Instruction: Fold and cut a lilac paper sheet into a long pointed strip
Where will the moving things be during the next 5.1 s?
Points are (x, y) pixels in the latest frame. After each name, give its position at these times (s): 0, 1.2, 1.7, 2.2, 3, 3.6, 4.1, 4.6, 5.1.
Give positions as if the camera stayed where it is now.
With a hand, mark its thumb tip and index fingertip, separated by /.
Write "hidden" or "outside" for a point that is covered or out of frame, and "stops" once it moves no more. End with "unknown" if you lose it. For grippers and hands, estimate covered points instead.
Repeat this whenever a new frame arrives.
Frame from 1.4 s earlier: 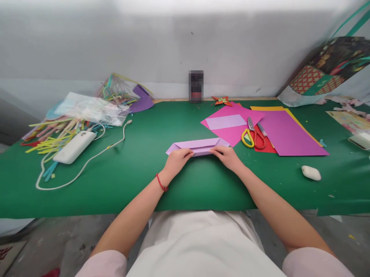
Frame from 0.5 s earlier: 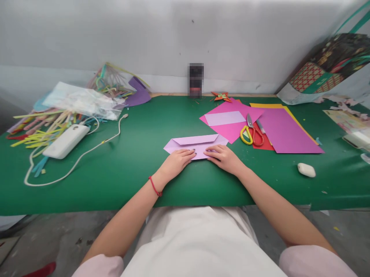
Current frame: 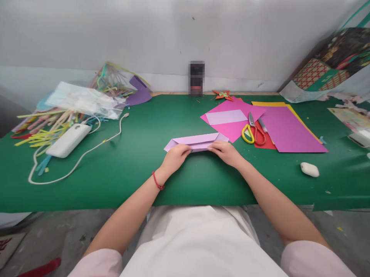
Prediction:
folded lilac paper with pointed ends: (197, 142) (197, 143) (193, 147) (198, 140) (187, 125) (196, 143) (197, 148) (197, 152) (198, 152)
left hand: (189, 151)/(192, 152) (189, 140)/(190, 135) (186, 147)/(191, 141) (191, 142)/(189, 143) (198, 136)/(198, 144) (188, 135)/(187, 128) (186, 140)/(187, 142) (189, 144)/(192, 145) (187, 143)/(193, 143)
right hand: (207, 149)/(206, 152) (204, 141)/(206, 144) (207, 137)/(208, 140) (215, 132)/(215, 123) (209, 135)/(208, 133) (211, 142)/(211, 142) (208, 142)/(208, 135) (203, 146)/(208, 148) (205, 145)/(209, 147)

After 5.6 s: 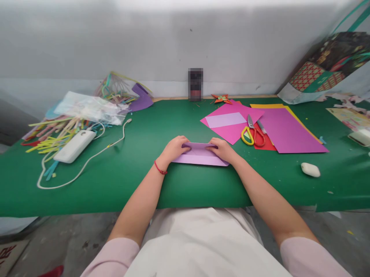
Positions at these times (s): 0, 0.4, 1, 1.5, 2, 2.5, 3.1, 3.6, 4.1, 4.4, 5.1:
left hand: (188, 148)/(191, 145) (194, 152)/(198, 138) (195, 155)/(196, 156) (194, 156)/(200, 154) (194, 157)/(199, 155) (193, 150)/(194, 139) (190, 149)/(191, 151) (193, 150)/(194, 150) (193, 151)/(194, 151) (189, 152)/(196, 149) (189, 152)/(196, 149)
right hand: (206, 147)/(208, 150) (206, 146)/(207, 150) (205, 148)/(206, 149) (205, 148)/(210, 149) (203, 150)/(210, 147) (204, 149)/(208, 149) (207, 148)/(205, 151) (205, 149)/(202, 149) (210, 153)/(198, 151) (209, 153)/(202, 149) (213, 149)/(204, 150)

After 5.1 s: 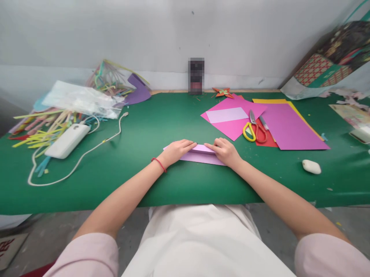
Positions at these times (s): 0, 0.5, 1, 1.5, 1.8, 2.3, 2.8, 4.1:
left hand: (189, 148)/(196, 145) (193, 150)/(196, 148) (193, 150)/(196, 148) (193, 150)/(196, 148) (192, 151)/(195, 148) (191, 149)/(194, 148) (192, 151)/(196, 147) (198, 155)/(199, 144)
right hand: (213, 145)/(204, 146) (213, 146)/(203, 147) (208, 156)/(203, 147) (208, 151)/(205, 148) stops

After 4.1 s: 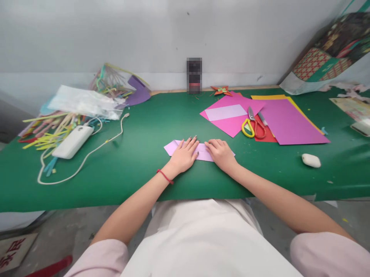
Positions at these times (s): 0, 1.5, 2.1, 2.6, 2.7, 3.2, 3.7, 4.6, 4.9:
folded lilac paper with pointed ends: (199, 151) (200, 150) (199, 149) (195, 151) (194, 139) (206, 142) (207, 146) (204, 156) (204, 157)
left hand: (198, 152)/(199, 142) (198, 153)/(201, 142) (194, 150)/(199, 143) (195, 147)/(190, 147) (194, 138)/(189, 139) (205, 140)/(205, 140) (208, 141)/(206, 146) (200, 132)/(200, 136) (202, 133)/(202, 136)
right hand: (206, 147)/(204, 144) (202, 157)/(198, 143) (202, 157)/(199, 144) (226, 134)/(226, 122) (230, 129)/(229, 122) (203, 133)/(203, 136) (205, 134)/(204, 136) (198, 147)/(197, 146) (199, 143)/(198, 144)

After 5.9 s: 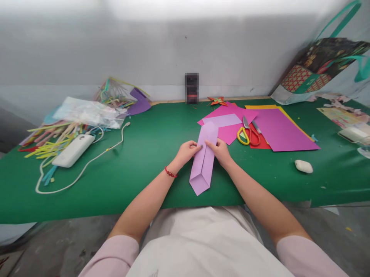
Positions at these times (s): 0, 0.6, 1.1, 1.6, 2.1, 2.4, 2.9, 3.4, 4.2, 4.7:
left hand: (204, 145)/(198, 148) (205, 147)/(199, 152) (206, 146)/(198, 151) (205, 144)/(202, 153) (204, 140)/(198, 155) (201, 137)/(196, 153) (199, 131)/(192, 143) (194, 127)/(190, 140) (189, 126)/(187, 137) (190, 127)/(189, 136)
right hand: (203, 141)/(204, 141) (203, 143)/(203, 141) (203, 142)/(205, 143) (202, 143)/(204, 143) (200, 145)/(202, 145) (199, 147)/(200, 147) (196, 141)/(197, 141) (194, 140)/(195, 139) stops

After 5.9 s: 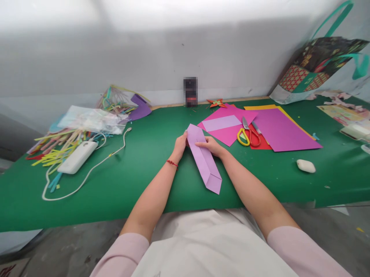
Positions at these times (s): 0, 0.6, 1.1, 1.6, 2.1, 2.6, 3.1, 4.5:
folded lilac paper with pointed ends: (203, 157) (202, 151) (201, 150) (202, 149) (200, 145) (200, 144) (201, 143) (202, 139)
left hand: (189, 129)/(189, 140) (198, 137)/(192, 147) (197, 137)/(192, 146) (199, 138)/(193, 148) (197, 135)/(192, 145) (200, 137)/(192, 147) (199, 137)/(195, 146) (201, 139)/(198, 147)
right hand: (194, 145)/(195, 143) (197, 137)/(199, 137) (197, 137)/(198, 137) (197, 136)/(199, 136) (196, 138)/(197, 137) (196, 138)/(197, 137) (197, 135)/(198, 136) (201, 132)/(202, 133)

